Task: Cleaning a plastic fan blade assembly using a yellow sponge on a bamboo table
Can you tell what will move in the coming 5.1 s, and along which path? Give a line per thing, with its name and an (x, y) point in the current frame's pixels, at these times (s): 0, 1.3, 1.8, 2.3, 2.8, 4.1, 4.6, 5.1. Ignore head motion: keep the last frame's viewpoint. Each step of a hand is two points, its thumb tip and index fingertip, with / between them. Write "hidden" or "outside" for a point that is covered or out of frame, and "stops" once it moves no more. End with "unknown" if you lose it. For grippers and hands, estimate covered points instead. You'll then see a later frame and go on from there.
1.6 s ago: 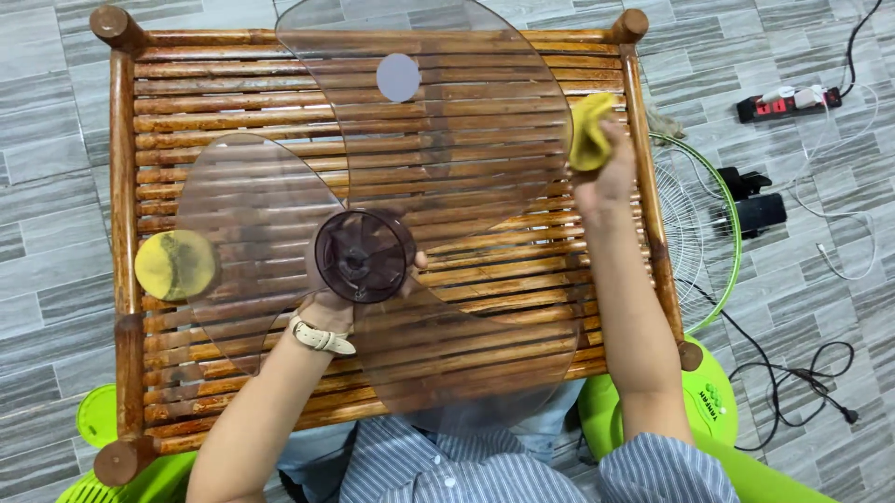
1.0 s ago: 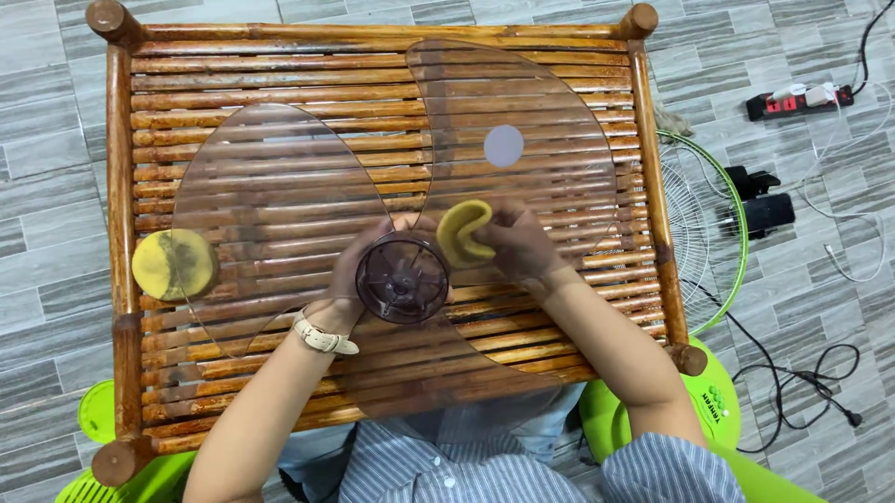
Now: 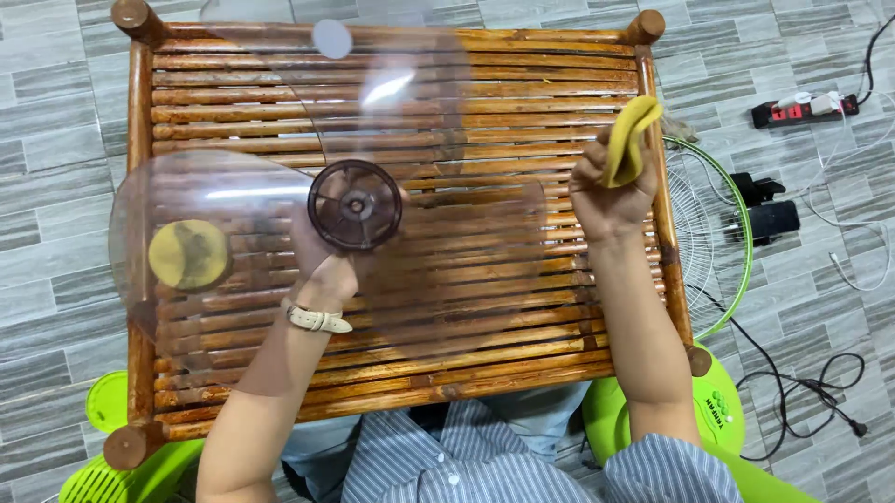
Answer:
translucent plastic fan blade assembly: (354, 205) (384, 224) (384, 236) (366, 226) (376, 236) (375, 235) (386, 233) (383, 237)
round yellow sponge: (631, 140) (419, 287) (604, 134) (546, 182) (540, 195) (537, 213) (541, 196) (611, 146)
left hand: (312, 185)/(349, 160) (350, 204)/(375, 198) (343, 204)/(370, 191) (329, 197)/(358, 182) (333, 201)/(365, 186) (344, 194)/(384, 181) (353, 197)/(385, 189) (359, 190)/(382, 192)
right hand: (639, 142)/(626, 129) (430, 292)/(428, 288) (601, 125)/(604, 129) (579, 153)/(566, 148) (528, 181)/(529, 180) (535, 224)/(510, 178) (523, 183)/(523, 194) (638, 108)/(604, 137)

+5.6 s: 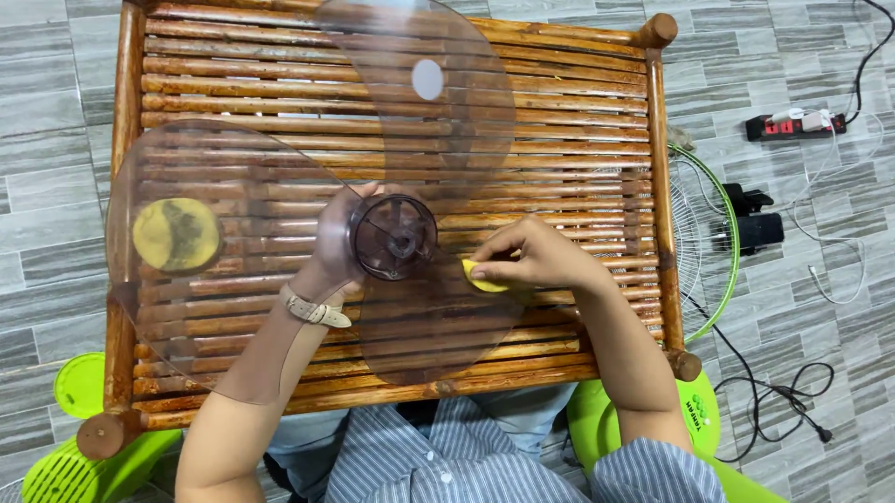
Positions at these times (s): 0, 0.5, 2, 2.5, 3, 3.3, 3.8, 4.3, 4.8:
translucent plastic fan blade assembly: (393, 238) (395, 249) (268, 205) (380, 160) (443, 197) stops
round yellow sponge: (484, 275) (503, 289) (608, 138) stops
left hand: (377, 178)/(408, 184) (380, 182)/(419, 199) (206, 134)/(275, 133) (387, 151)/(380, 123) (471, 207)/(462, 183) (475, 213)/(465, 184) (441, 422)/(476, 415) outside outside
right hand: (473, 275)/(464, 268) (491, 292)/(484, 288) (626, 120)/(627, 126) (622, 117)/(621, 123) (630, 110)/(627, 113) (626, 110)/(623, 112) (624, 115)/(620, 119) stops

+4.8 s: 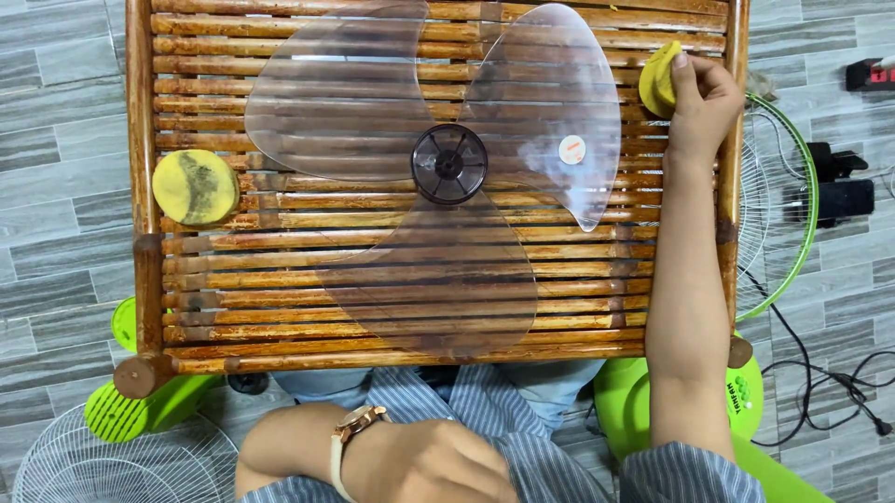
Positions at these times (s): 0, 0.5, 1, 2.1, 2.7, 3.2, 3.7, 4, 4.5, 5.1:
translucent plastic fan blade assembly: (449, 163) (449, 163) (438, 174) (431, 146) (418, 173) (419, 199) (366, 146) (364, 140) (377, 135) (372, 134)
round yellow sponge: (660, 80) (655, 80) (651, 79) (654, 74) (653, 81) (656, 80) (635, 85) (538, 143) (481, 162) (484, 219)
left hand: outside (347, 215)/(365, 207) (412, 200)/(424, 216) (437, 188)/(458, 144) (428, 240)/(385, 96) (424, 254)/(448, 179) (409, 171)/(350, 97) (408, 160)/(346, 86) (433, 165)/(364, 97) (426, 159)/(408, 116)
right hand: (680, 54)/(676, 58) (677, 55)/(675, 59) (671, 53)/(669, 57) (668, 50)/(673, 53) (670, 54)/(672, 54) (673, 57)/(673, 61) (653, 63)/(653, 67) (524, 135)/(539, 123) (478, 176)/(480, 168) (495, 246)/(495, 229)

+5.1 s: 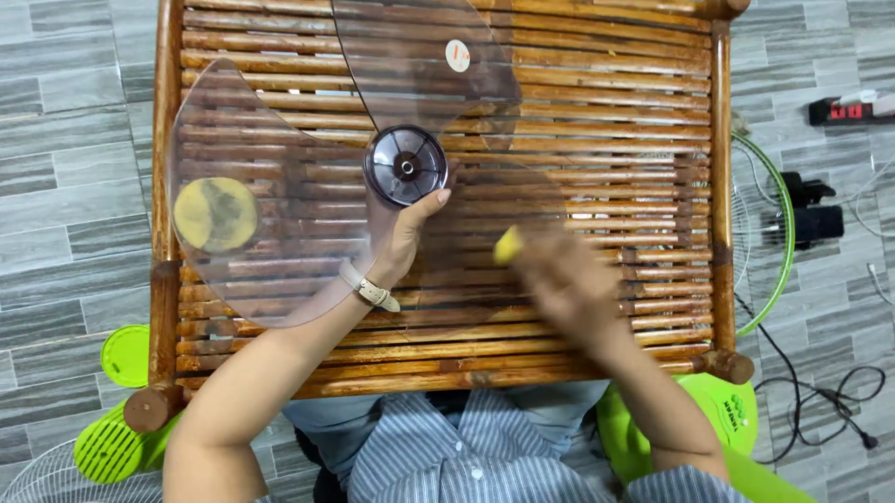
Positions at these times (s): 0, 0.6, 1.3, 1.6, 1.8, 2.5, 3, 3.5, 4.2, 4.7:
translucent plastic fan blade assembly: (406, 166) (406, 170) (404, 173) (401, 168) (410, 173) (426, 187) (427, 186) (427, 180) (416, 174) (389, 158)
round yellow sponge: (509, 246) (433, 327) (452, 321) (516, 250) (542, 180) (546, 190) (417, 374) (635, 196) (552, 232) (558, 222)
left hand: (453, 190)/(432, 150) (458, 193)/(421, 141) (449, 188)/(425, 144) (440, 183)/(438, 154) (451, 194)/(430, 144) (474, 229)/(407, 138) (470, 229)/(413, 138) (453, 217)/(461, 192) (457, 202)/(458, 163) (431, 179)/(443, 156)
right hand: (519, 271)/(521, 255) (442, 346)/(438, 337) (461, 339)/(457, 335) (525, 264)/(525, 253) (533, 189)/(539, 178) (536, 198)/(541, 189) (430, 369)/(425, 359) (657, 194)/(663, 175) (601, 214)/(573, 209) (610, 204)/(585, 205)

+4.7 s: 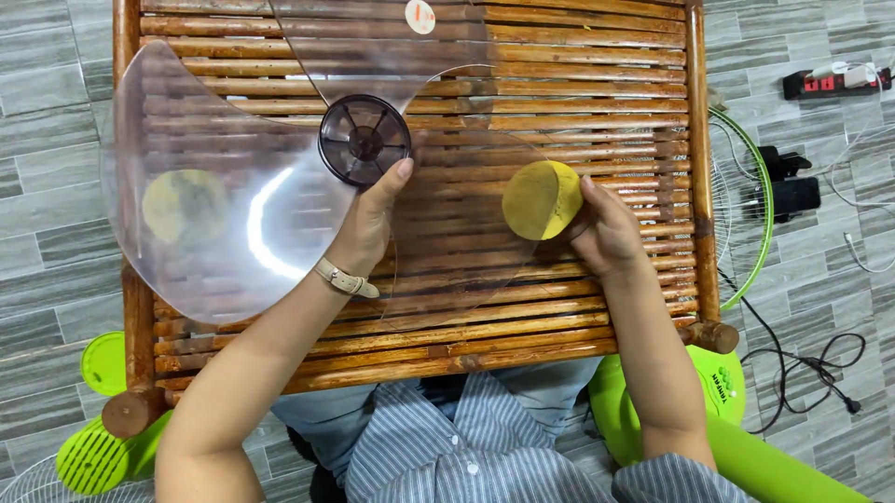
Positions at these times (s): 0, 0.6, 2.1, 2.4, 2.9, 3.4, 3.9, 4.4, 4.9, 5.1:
translucent plastic fan blade assembly: (364, 140) (360, 140) (340, 141) (350, 148) (380, 179) (370, 159) (349, 150) (367, 162) (413, 148) (420, 146)
round yellow sponge: (541, 200) (530, 209) (581, 187) (540, 206) (566, 209) (564, 224) (564, 205) (541, 223) (602, 213) (608, 212)
left hand: (408, 159)/(420, 136) (409, 161)/(412, 126) (386, 155)/(376, 104) (401, 166)/(355, 107) (442, 201)/(360, 140) (409, 173)/(397, 125) (402, 167)/(384, 108) (425, 183)/(338, 111) (422, 212)/(364, 97) (369, 171)/(369, 94)
right hand: (591, 179)/(567, 181) (558, 211)/(541, 205) (620, 168)/(578, 188) (548, 207)/(538, 208) (564, 195)/(556, 213) (568, 204)/(569, 245) (610, 181)/(567, 191) (526, 224)/(533, 215) (617, 186)/(589, 217) (623, 184)/(601, 211)

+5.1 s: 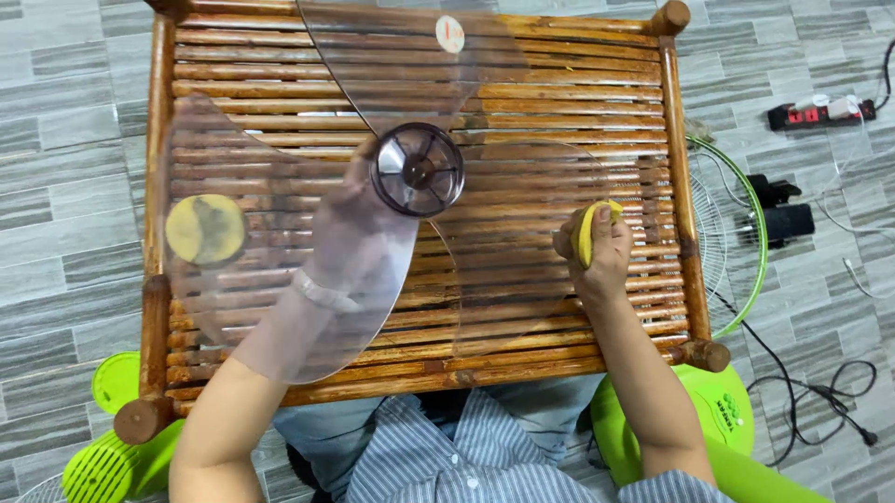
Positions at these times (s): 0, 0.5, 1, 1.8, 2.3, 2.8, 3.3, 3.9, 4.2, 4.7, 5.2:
translucent plastic fan blade assembly: (417, 170) (397, 173) (262, 155) (483, 230) (519, 273) (549, 254) (542, 257) (483, 241) (444, 216) (434, 221) (431, 215)
round yellow sponge: (592, 231) (573, 232) (620, 212) (541, 234) (540, 255) (563, 227) (550, 226) (532, 224) (632, 95) (591, 255) (421, 219)
left hand: (370, 191)/(373, 126) (339, 182)/(369, 153) (187, 166)/(234, 123) (525, 280)/(487, 239) (540, 324)/(538, 275) (423, 355)/(423, 322) (418, 252)/(441, 271) (448, 212)/(484, 211) (396, 172)/(462, 152) (391, 178)/(435, 178) (393, 185)/(436, 178)
right hand: (603, 205)/(586, 230) (584, 209)/(567, 237) (638, 183)/(607, 197) (555, 217)/(541, 216) (565, 250)/(515, 236) (562, 255)/(536, 240) (552, 236)/(530, 232) (511, 194)/(511, 210) (647, 72)/(649, 69) (590, 258)/(619, 215) (443, 243)/(414, 209)

